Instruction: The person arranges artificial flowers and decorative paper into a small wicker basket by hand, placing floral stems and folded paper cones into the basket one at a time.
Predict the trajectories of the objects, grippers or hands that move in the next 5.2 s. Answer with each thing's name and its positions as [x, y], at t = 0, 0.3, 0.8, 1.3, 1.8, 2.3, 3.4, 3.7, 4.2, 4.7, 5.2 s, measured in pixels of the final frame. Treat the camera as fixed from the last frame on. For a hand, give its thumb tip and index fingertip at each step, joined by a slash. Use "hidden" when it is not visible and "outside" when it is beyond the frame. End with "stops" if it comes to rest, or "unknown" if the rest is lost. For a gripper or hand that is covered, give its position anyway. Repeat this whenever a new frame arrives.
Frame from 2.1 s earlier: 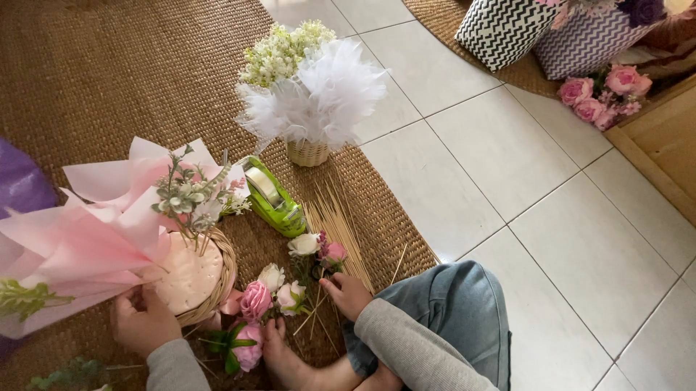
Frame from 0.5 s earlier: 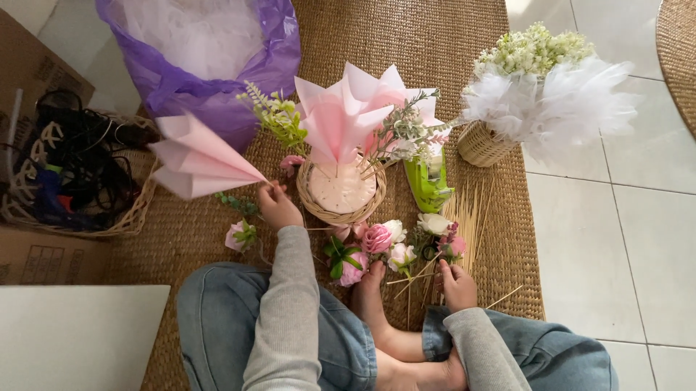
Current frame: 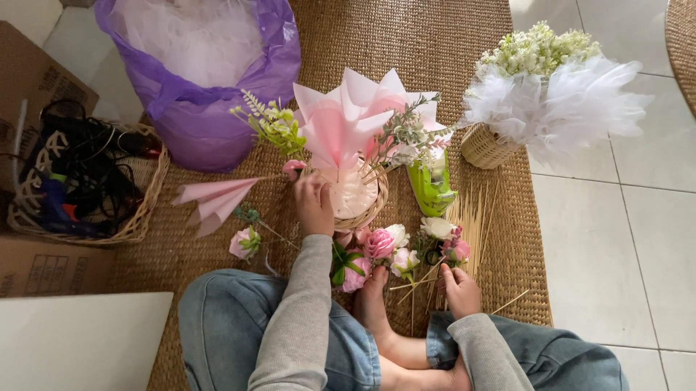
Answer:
light green leafy sprig: [274, 124] [264, 125] [194, 215] [215, 238] stops
white flower sprig: [426, 150] [426, 150] [426, 150] [426, 150] [426, 154] [427, 161] [468, 197] [461, 199] [465, 216] stops
grey-green foliage sprig: [405, 127] [405, 127] [405, 127] [405, 127] [405, 127] [405, 127] [405, 127] [405, 127] [416, 126] [435, 99] [522, 199]
left hand: [327, 182]/[321, 179] [320, 187]/[321, 183] [281, 206]/[284, 207] [317, 198]/[296, 185] [367, 210]/[326, 175] [368, 211]/[326, 176] [368, 214]/[330, 179] [374, 211]/[340, 185] [368, 202]/[360, 179] [380, 219]/[363, 186] [380, 221]/[366, 184]
right hand: [445, 267]/[441, 278] [445, 268]/[442, 278] [445, 263]/[442, 274] [414, 234]/[411, 236] [373, 181]/[377, 179] [373, 177]/[375, 177] [444, 246]/[448, 248] [429, 237]/[440, 241] [364, 168]/[371, 168] [374, 147]/[373, 157] [458, 245]/[457, 241]

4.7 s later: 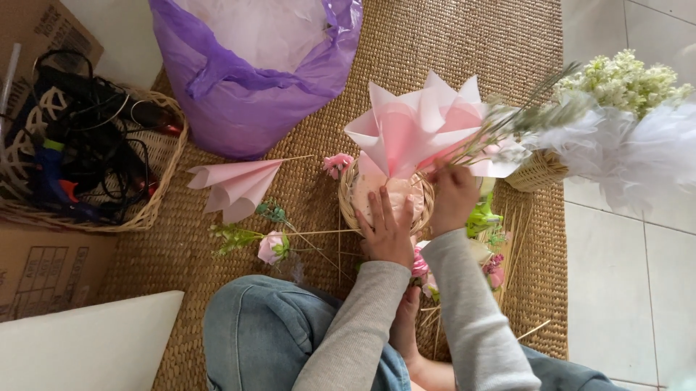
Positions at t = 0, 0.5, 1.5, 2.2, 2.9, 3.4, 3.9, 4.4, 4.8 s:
pink pleated paper cone: [400, 133] [400, 133] [400, 133] [400, 133] [400, 133] [400, 133] [400, 133] [400, 133] [426, 127]
light green leafy sprig: [233, 237] [233, 237] [233, 237] [233, 237] [233, 237] [279, 213] stops
grey-green foliage sprig: [520, 119] [592, 241] [483, 253] stops
dark eucalyptus sprig: [508, 125] [508, 125] [479, 144] outside [538, 274] [530, 271] stops
small round wicker basket: [386, 198] [388, 197] [381, 203] [389, 201] [399, 198] [399, 198] [403, 194] [399, 189] [396, 189]
left hand: [419, 234]/[410, 198] [421, 237]/[414, 197] [416, 236]/[421, 207] [417, 241]/[424, 210] [363, 249]/[356, 241] [368, 260]/[363, 257] [426, 235]/[430, 205] [430, 225]/[422, 206] [421, 224]/[418, 203]
right hand: [437, 160]/[434, 172] [517, 280]/[513, 274] [427, 182]/[427, 183] [581, 168]/[567, 171] [517, 304]/[513, 309] [513, 301]/[506, 303] [500, 266]/[495, 260] [432, 200]/[433, 194] [413, 179]/[416, 176]

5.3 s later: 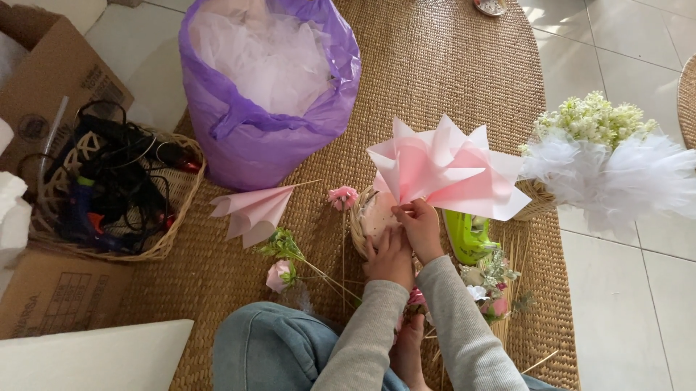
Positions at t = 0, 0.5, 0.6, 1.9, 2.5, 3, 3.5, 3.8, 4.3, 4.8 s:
pink pleated paper cone: [420, 163] [425, 167] [431, 170] [414, 171] [407, 111] [563, 260] [588, 293] [530, 300] [544, 304] [544, 304]
wide pink pleated paper cone: [484, 176] [484, 176] [484, 176] [484, 176] [484, 176] [484, 176] [484, 176] [484, 176] [459, 159] [463, 158]
small pink paper cone: [382, 181] [382, 181] [382, 181] [320, 209] [311, 221] stops
small round wicker basket: [389, 220] [388, 220] [390, 219] [383, 233] [390, 233] [397, 235] [397, 227] [401, 229] [395, 224] [392, 221]
left hand: [406, 257]/[408, 231] [405, 249]/[407, 239] [391, 241]/[394, 231] [313, 207]/[280, 188] [386, 236]/[368, 204] [370, 218]/[369, 215] [362, 212]/[362, 211] [364, 218]/[363, 198] [419, 231]/[415, 209] [424, 234]/[414, 212]
right hand: [394, 209]/[401, 203] [392, 214]/[399, 209] [395, 216]/[401, 211] [380, 224]/[384, 222] [418, 191]/[411, 190] [530, 328]/[529, 319] [547, 340]/[545, 341] [512, 348]/[515, 346] [435, 228]/[439, 218] [418, 200]/[424, 200]

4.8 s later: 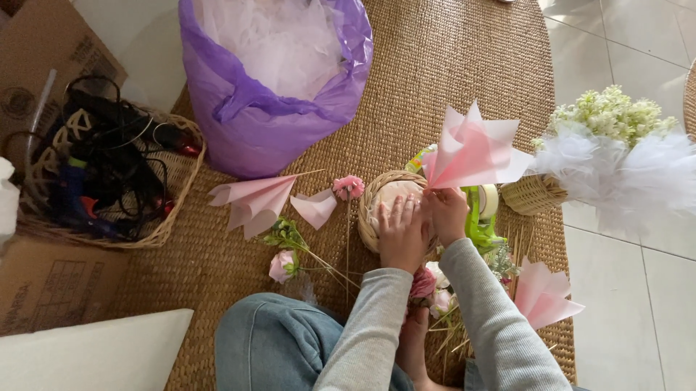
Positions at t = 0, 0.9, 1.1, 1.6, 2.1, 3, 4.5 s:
wide pink pleated paper cone: [472, 150] [459, 154] [464, 151] [596, 68] [543, 193] [465, 208] [465, 208]
small pink paper cone: hidden hidden hidden [441, 172] [441, 172] [652, 123] [541, 298]
small round wicker basket: [398, 211] [396, 211] [397, 212] [401, 217] [409, 225] [400, 224] [410, 229]
left hand: [430, 225]/[421, 203] [423, 226]/[418, 203] [420, 224]/[419, 206] [423, 232]/[418, 206] [431, 241]/[426, 216] [427, 247]/[425, 216] [375, 220]/[375, 206]
right hand: [424, 191]/[430, 191] [426, 190]/[429, 189] [423, 194]/[428, 197] [483, 113]/[491, 122] [486, 241]/[489, 246] [576, 134]/[575, 131] [526, 335]/[520, 332]

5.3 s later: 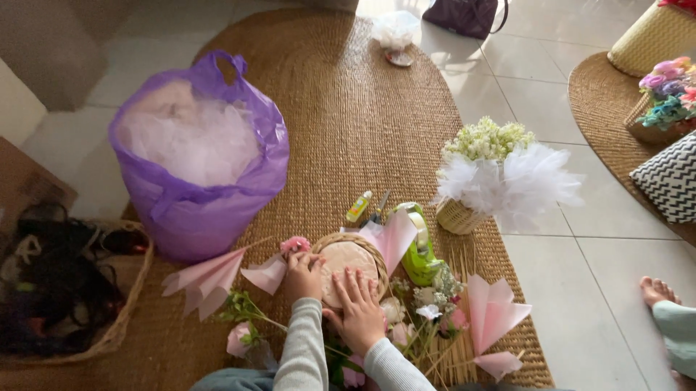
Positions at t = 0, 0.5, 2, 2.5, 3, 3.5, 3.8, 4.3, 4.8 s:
pink pleated paper cone: [206, 279] [206, 279] [206, 279] [206, 279] [206, 279] [206, 279] [206, 279] [209, 269] [350, 297]
wide pink pleated paper cone: [391, 237] [391, 237] [391, 237] [391, 237] [391, 237] [391, 237] [391, 237] [396, 229] [494, 229]
small round wicker basket: [348, 270] [350, 277] [339, 264] stops
left hand: [322, 260]/[319, 259] [292, 229]/[293, 227] [302, 268]/[304, 264] [312, 267]/[309, 266] [309, 249]/[307, 244] [315, 253]/[317, 251] [306, 260]/[296, 246] [213, 277]/[210, 274] [332, 318]/[335, 322]
right hand: [323, 309]/[334, 274] [326, 316]/[340, 279] [468, 325]/[468, 320] [358, 307]/[352, 283] [338, 314]/[331, 282] [337, 318]/[334, 281] [379, 293]/[390, 276] [408, 313]/[410, 310] [440, 340]/[438, 338]

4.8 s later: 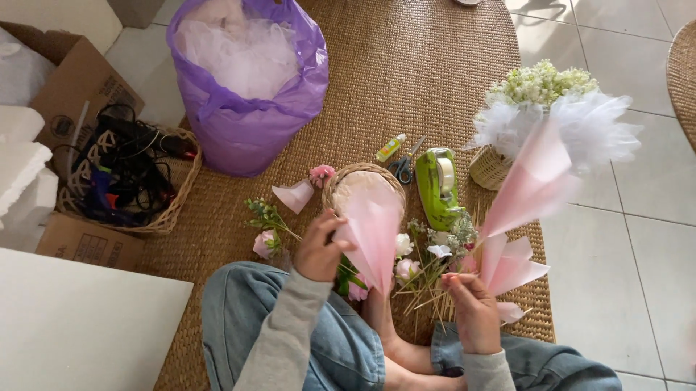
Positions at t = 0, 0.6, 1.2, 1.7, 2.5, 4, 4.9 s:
pink pleated paper cone: [370, 226] [396, 241] [362, 212] [412, 227] [421, 255] stops
pink pleated paper cone: [508, 264] [508, 264] [508, 264] [508, 264] [508, 258] [540, 293] [454, 146]
wide pink pleated paper cone: [533, 179] [460, 205] [463, 203] [441, 201] [358, 182] [308, 115] [370, 131]
left hand: [350, 243]/[352, 245] [387, 267]/[375, 241] [376, 251]/[373, 247] [407, 267]/[391, 238] [383, 244]/[377, 235] [337, 166]/[334, 163] [361, 175]/[359, 172]
right hand: [452, 281]/[449, 279] [401, 298]/[399, 300] [414, 290]/[413, 291] [406, 292]/[405, 289] [488, 277]/[499, 298] [481, 272]/[479, 267] [407, 186]/[410, 183]

